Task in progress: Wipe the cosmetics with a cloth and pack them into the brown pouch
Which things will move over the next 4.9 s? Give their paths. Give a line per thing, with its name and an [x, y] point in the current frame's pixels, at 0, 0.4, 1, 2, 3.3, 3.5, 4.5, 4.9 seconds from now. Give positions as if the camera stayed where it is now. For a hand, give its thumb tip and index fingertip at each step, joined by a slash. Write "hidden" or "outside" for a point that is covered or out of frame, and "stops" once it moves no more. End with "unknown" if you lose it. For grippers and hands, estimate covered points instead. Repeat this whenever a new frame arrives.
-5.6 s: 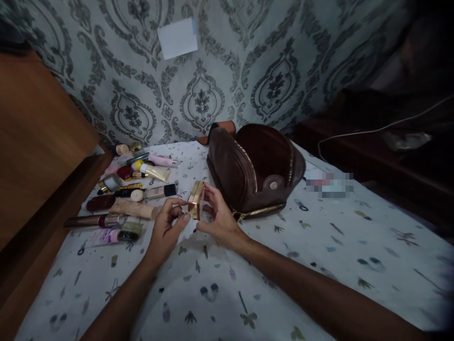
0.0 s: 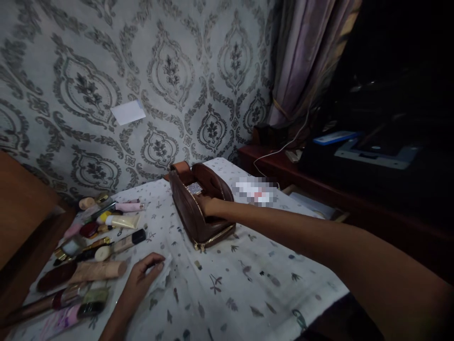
white wiping cloth: [157, 273] [160, 273] [150, 263] [149, 267] [135, 259] [137, 259] [143, 260] [144, 257]
left hand: [163, 262]/[164, 264] [161, 264]/[164, 265] [152, 262]/[156, 270] [153, 264]/[155, 268] [133, 255]/[137, 258] [135, 255]/[139, 259] [143, 257]/[146, 257] [142, 255]/[140, 254]

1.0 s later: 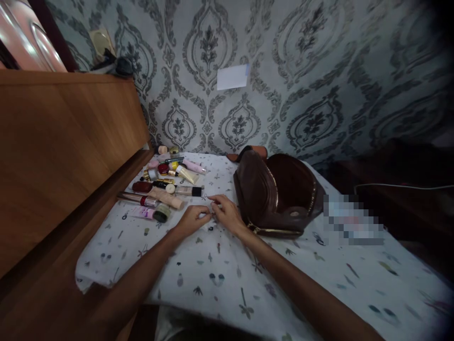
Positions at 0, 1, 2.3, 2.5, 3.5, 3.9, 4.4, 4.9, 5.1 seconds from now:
beige foundation bottle: [187, 190] [187, 192] [190, 191] [190, 193] [190, 193] [193, 191] [198, 187] [200, 184] [199, 183]
black bottle cap: [197, 191] [197, 194] [199, 190] [199, 191] [201, 191] [202, 191] [205, 188] [206, 184] [206, 183]
white wiping cloth: [208, 214] [205, 217] [199, 204] [200, 206] [203, 209] [204, 208] [200, 199] [197, 192] [197, 190]
left hand: [211, 215]/[210, 222] [209, 216]/[209, 220] [199, 201]/[200, 205] [200, 202]/[201, 207] [205, 207]/[204, 208] [204, 205]/[200, 204] [202, 186]/[197, 185] [198, 188]/[195, 188] [199, 188]/[196, 190]
right hand: [213, 204]/[206, 200] [196, 197]/[198, 193] [198, 192]/[199, 186] [198, 192]/[199, 185] [196, 193]/[199, 187] [196, 194]/[200, 187] [199, 193]/[201, 185] [203, 186]/[205, 178] [205, 184]/[205, 179]

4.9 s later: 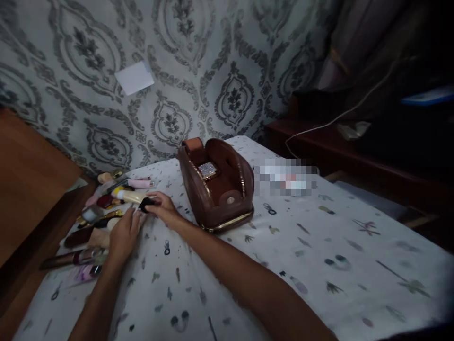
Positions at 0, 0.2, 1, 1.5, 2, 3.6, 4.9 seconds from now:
beige foundation bottle: [140, 207] [138, 206] [126, 216] [141, 219] [146, 248] [162, 234] [162, 230]
black bottle cap: [147, 204] [146, 202] [133, 215] [131, 212] hidden [154, 227] [153, 223]
white wiping cloth: [140, 217] [137, 215] [118, 218] [123, 219] hidden hidden [135, 229]
left hand: [138, 213]/[139, 212] [136, 213]/[139, 214] [118, 212]/[127, 209] [129, 214]/[131, 207] unknown
right hand: [143, 208]/[144, 197] [142, 205]/[145, 198] [131, 225]/[133, 219] [130, 226]/[134, 224] [133, 244]/[141, 245] [153, 238]/[155, 232] [155, 235]/[159, 232]

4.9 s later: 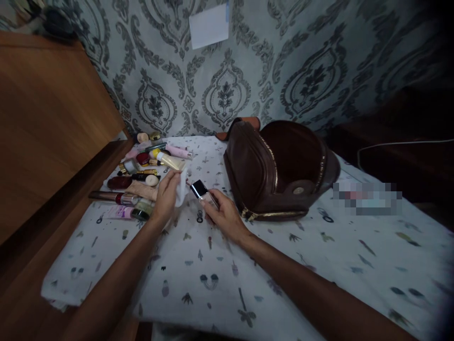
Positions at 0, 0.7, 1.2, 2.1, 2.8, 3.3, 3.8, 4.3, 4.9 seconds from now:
black bottle cap: [199, 189] [198, 192] [204, 187] [200, 188] [196, 197] [197, 195] [197, 198] [193, 192] [207, 179]
white wiping cloth: [182, 189] [186, 193] [193, 191] [185, 191] [189, 196] [185, 201] [187, 202] [180, 205] [191, 198]
left hand: [180, 174]/[186, 176] [193, 181]/[195, 180] [200, 188]/[200, 176] [190, 177]/[197, 180] [200, 192]/[200, 186] [193, 182]/[201, 182] [193, 183]/[197, 182] [192, 185]/[195, 184] [191, 185]/[192, 175]
right hand: [201, 201]/[202, 199] [199, 205]/[198, 199] [204, 195]/[205, 195] [209, 189]/[202, 198] [200, 204]/[200, 195] [200, 207]/[200, 190] [204, 206]/[200, 194] [197, 205]/[197, 191] [211, 185]/[209, 189]

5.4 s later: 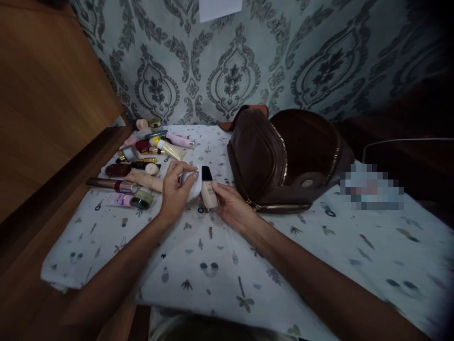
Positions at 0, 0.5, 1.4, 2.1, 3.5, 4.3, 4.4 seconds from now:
beige foundation bottle: [209, 191] [216, 191] [216, 182] hidden [214, 195] [220, 186] [221, 185]
black bottle cap: [206, 174] [212, 167] [213, 169] hidden [208, 179] [214, 172] [215, 171]
white wiping cloth: [193, 184] [209, 187] [215, 193] [197, 175] [197, 174] [226, 197] [232, 201]
left hand: [197, 172]/[197, 172] [216, 191]/[221, 178] [217, 195]/[228, 190] [202, 176]/[207, 168] [201, 176]/[206, 168] [223, 200]/[236, 194] [226, 205]/[241, 200]
right hand: [210, 180]/[206, 186] [214, 177]/[215, 180] [216, 176]/[217, 179] unknown

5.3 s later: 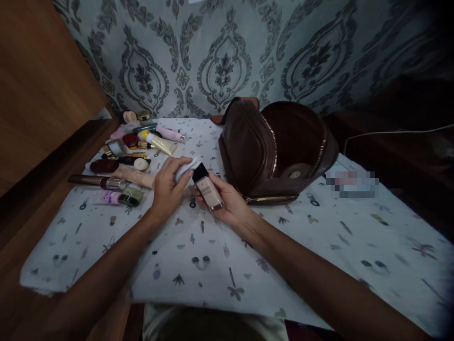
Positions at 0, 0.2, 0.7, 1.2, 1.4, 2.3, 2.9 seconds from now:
beige foundation bottle: [208, 190] [209, 189] [215, 181] [216, 192] [210, 190] [208, 182] [202, 182]
black bottle cap: [200, 173] [201, 167] [210, 165] [204, 169] [202, 172] [207, 167] [212, 158]
white wiping cloth: [186, 170] [197, 175] [227, 201] [209, 185] [187, 171] [206, 203] [183, 237]
left hand: [193, 169]/[195, 162] [199, 177]/[204, 171] [220, 205]/[232, 200] [209, 188]/[216, 180] [193, 171]/[194, 165] [198, 208]/[207, 202] [188, 208]/[181, 199]
right hand: [204, 170]/[199, 177] [207, 168]/[204, 175] [216, 160]/[210, 174] [209, 167]/[210, 173] [206, 170]/[204, 176] [210, 170]/[201, 169] [191, 176]/[209, 163]

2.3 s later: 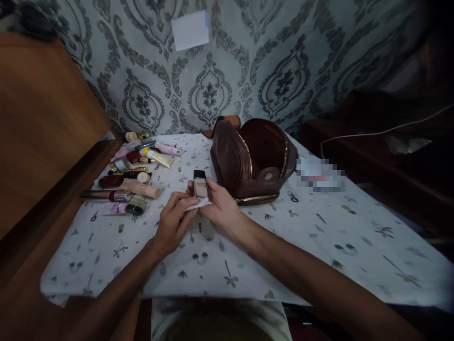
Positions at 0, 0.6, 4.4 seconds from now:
white wiping cloth: [199, 204] [182, 231] [229, 198]
left hand: [193, 208]/[200, 202] [184, 207]/[179, 202] [233, 193]/[222, 181]
right hand: [203, 178]/[194, 177] [185, 182]/[199, 172] unknown

